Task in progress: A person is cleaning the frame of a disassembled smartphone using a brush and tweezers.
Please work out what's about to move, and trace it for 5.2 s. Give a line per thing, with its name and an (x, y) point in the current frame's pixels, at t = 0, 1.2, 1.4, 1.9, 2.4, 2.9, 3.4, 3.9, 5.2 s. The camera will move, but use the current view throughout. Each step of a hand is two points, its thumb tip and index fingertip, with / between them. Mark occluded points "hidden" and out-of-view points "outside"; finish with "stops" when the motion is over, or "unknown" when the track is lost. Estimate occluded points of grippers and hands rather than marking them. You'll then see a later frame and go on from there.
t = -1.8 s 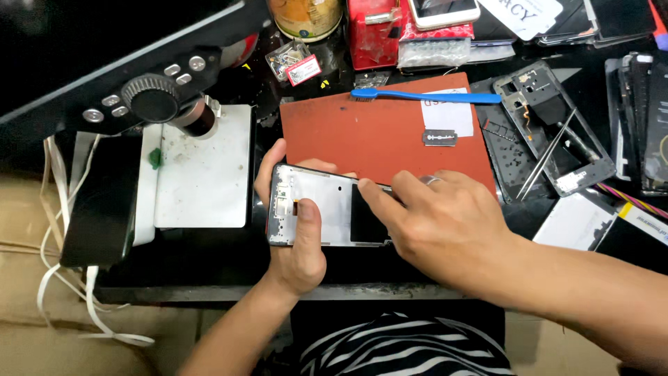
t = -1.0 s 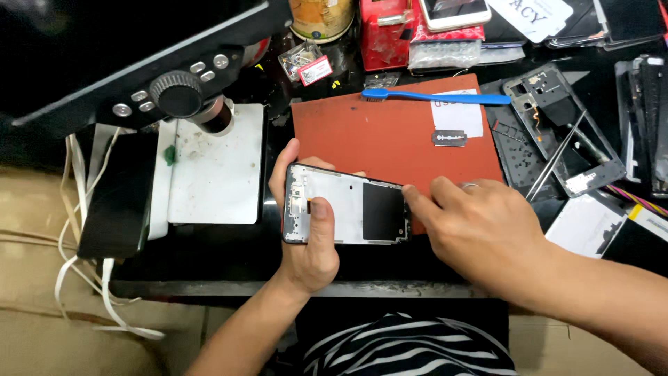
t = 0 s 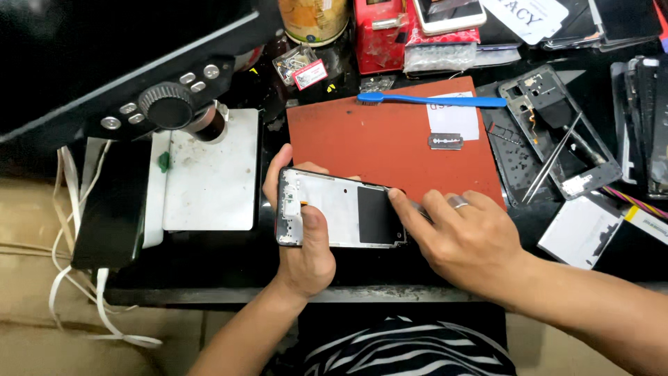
smartphone frame with silver plate and black patch: (341, 210) (345, 219) (345, 219) (348, 224) stops
silver metal tweezers: (423, 209) (413, 209) (406, 207) (395, 209) (390, 211) (413, 213) (389, 200) (397, 202) (421, 213)
left hand: (309, 210)/(288, 152) (325, 220)/(293, 179) (324, 220)/(292, 180) (325, 225)/(292, 181) (327, 229)/(291, 185) (328, 231)/(292, 184) (334, 232)/(297, 184) (327, 230)/(293, 183) (333, 233)/(298, 187)
right hand: (414, 211)/(388, 192) (405, 209)/(374, 191) (403, 212)/(374, 191) (390, 214)/(364, 192) (384, 220)/(363, 196) (405, 219)/(379, 195) (394, 209)/(365, 190) (401, 216)/(371, 193) (405, 215)/(387, 192)

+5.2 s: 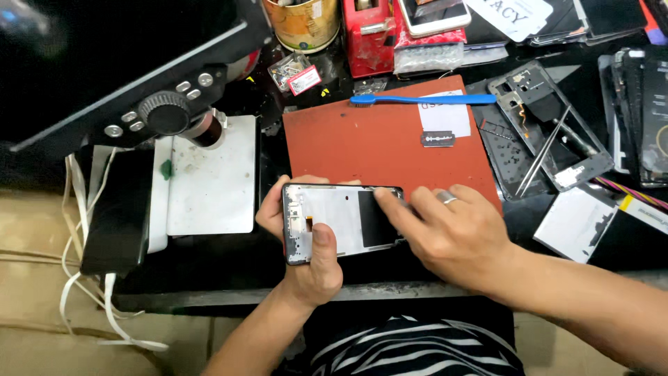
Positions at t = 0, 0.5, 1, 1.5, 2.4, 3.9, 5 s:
smartphone frame with silver plate and black patch: (343, 221) (348, 221) (350, 222) (347, 223) (345, 228) (353, 224) (358, 230)
silver metal tweezers: (412, 208) (385, 197) (378, 203) stops
left hand: (325, 228)/(291, 186) (328, 234)/(290, 186) (332, 235)/(292, 186) (331, 236)/(287, 188) (341, 266)/(291, 192) (344, 263)/(296, 188) (347, 275)/(296, 196)
right hand: (397, 210)/(379, 189) (387, 210)/(358, 192) (379, 207)/(350, 192) (378, 207)/(346, 192) (378, 206)/(349, 192) (377, 202)/(343, 189) (381, 212)/(349, 193)

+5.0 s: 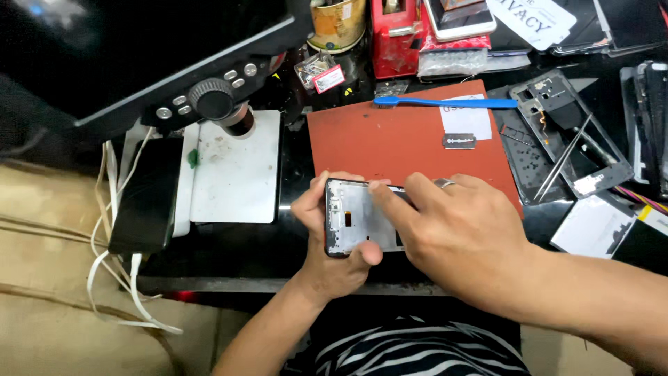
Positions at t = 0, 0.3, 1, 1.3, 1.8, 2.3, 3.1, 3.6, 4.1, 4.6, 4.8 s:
silver metal tweezers: (406, 196) (401, 198) (389, 200) (380, 196) (388, 189) (387, 185) (385, 198) (401, 199) (449, 201) (467, 203) (415, 197)
left hand: (371, 261)/(323, 184) (372, 262)/(323, 186) (375, 264)/(328, 185) (375, 264)/(328, 184) (380, 266)/(332, 185) (382, 267)/(334, 186) (381, 265)/(335, 187) (383, 267)/(340, 193) (383, 255)/(339, 188) (389, 257)/(340, 188) (391, 270)/(341, 195)
right hand: (403, 205)/(373, 185) (397, 210)/(367, 185) (381, 224)/(361, 187) (372, 216)/(353, 183) (379, 210)/(358, 181) (383, 221)/(358, 181) (382, 211)/(359, 185) (402, 209)/(377, 184) (446, 204)/(418, 189) (446, 205)/(430, 190) (410, 205)/(389, 186)

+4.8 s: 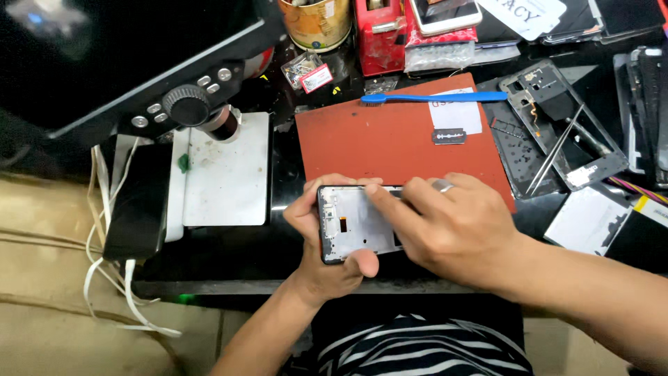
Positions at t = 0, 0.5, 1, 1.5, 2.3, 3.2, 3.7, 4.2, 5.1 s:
smartphone frame with silver plate and black patch: (377, 221) (373, 224) (377, 223) (379, 221) (371, 267) (349, 266) (307, 274) (279, 284) (262, 301)
blue cleaning brush: (435, 98) (435, 98) (435, 98) (435, 98) (435, 98) (435, 98) (435, 98) (372, 126) (365, 206)
silver metal tweezers: (402, 195) (372, 194) (376, 191) (376, 190) (393, 196) (456, 198) (405, 190) stops
left hand: (373, 270)/(323, 197) (382, 274)/(319, 199) (384, 271)/(327, 196) (388, 268)/(325, 192) (311, 298)/(342, 191) (281, 355)/(286, 199) (199, 270)/(275, 189) (171, 298)/(237, 209) (142, 247)/(248, 212)
right hand: (395, 204)/(374, 186) (360, 218)/(337, 185) (374, 209)/(345, 181) (373, 206)/(347, 179) (388, 214)/(347, 193) (448, 195)/(429, 175) (451, 135)/(450, 120) (380, 144)/(379, 127) (389, 225)/(376, 217)

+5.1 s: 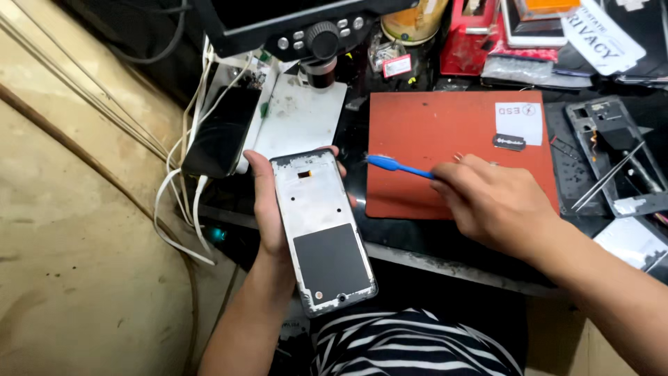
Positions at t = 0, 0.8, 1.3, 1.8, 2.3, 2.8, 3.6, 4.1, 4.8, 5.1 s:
smartphone frame with silver plate and black patch: (324, 231) (355, 246) (354, 245) (363, 252) (342, 244) (339, 249) (342, 263) (327, 205) (334, 205) (355, 221)
blue cleaning brush: (430, 175) (418, 176) (411, 197) (397, 190) (424, 171) (400, 231) (455, 178) (464, 164) (455, 235) (462, 209)
left hand: (243, 154)/(331, 152) (302, 157)/(388, 175) (308, 154)/(390, 180) (306, 172)/(398, 191) (275, 188)/(369, 169) (279, 168)/(372, 171) (298, 166)/(388, 190) (247, 152)/(328, 131) (247, 151)/(323, 127) (279, 147)/(360, 137)
right hand: (443, 201)/(434, 190) (423, 213)/(413, 201) (423, 198)/(422, 186) (406, 189)/(408, 176) (442, 186)/(433, 180) (420, 219)/(412, 206) (465, 199)/(453, 182) (469, 182)/(474, 169) (459, 231)/(453, 216) (463, 211)/(458, 198)

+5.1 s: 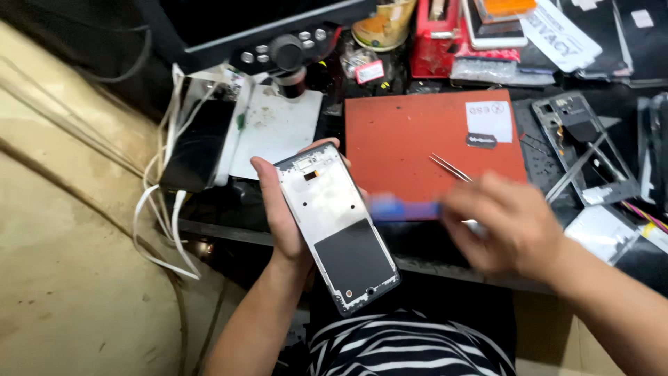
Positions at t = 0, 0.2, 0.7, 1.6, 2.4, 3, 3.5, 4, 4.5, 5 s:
smartphone frame with silver plate and black patch: (337, 229) (365, 262) (335, 225) (293, 196) (291, 195) (292, 191) (312, 205) (358, 247) (368, 250) (372, 241)
blue cleaning brush: (438, 210) (439, 160) (443, 193) (441, 231) (443, 249) (413, 268) (404, 225) (397, 219) (403, 205) (453, 211)
left hand: (256, 160)/(337, 145) (304, 173)/(386, 175) (254, 158)/(340, 141) (193, 170)/(270, 121) (188, 170)/(265, 122) (191, 168)/(262, 121) (217, 170)/(291, 133) (278, 175)/(356, 156) (293, 189)/(374, 167) (301, 173)/(381, 155)
right hand: (442, 212)/(436, 199) (443, 186)/(437, 174) (452, 200)/(449, 188) (448, 238)/(444, 227) (448, 253)/(443, 242) (419, 277)/(418, 265) (415, 234)/(415, 225) (418, 224)/(410, 217) (435, 202)/(428, 197) (456, 218)/(459, 209)

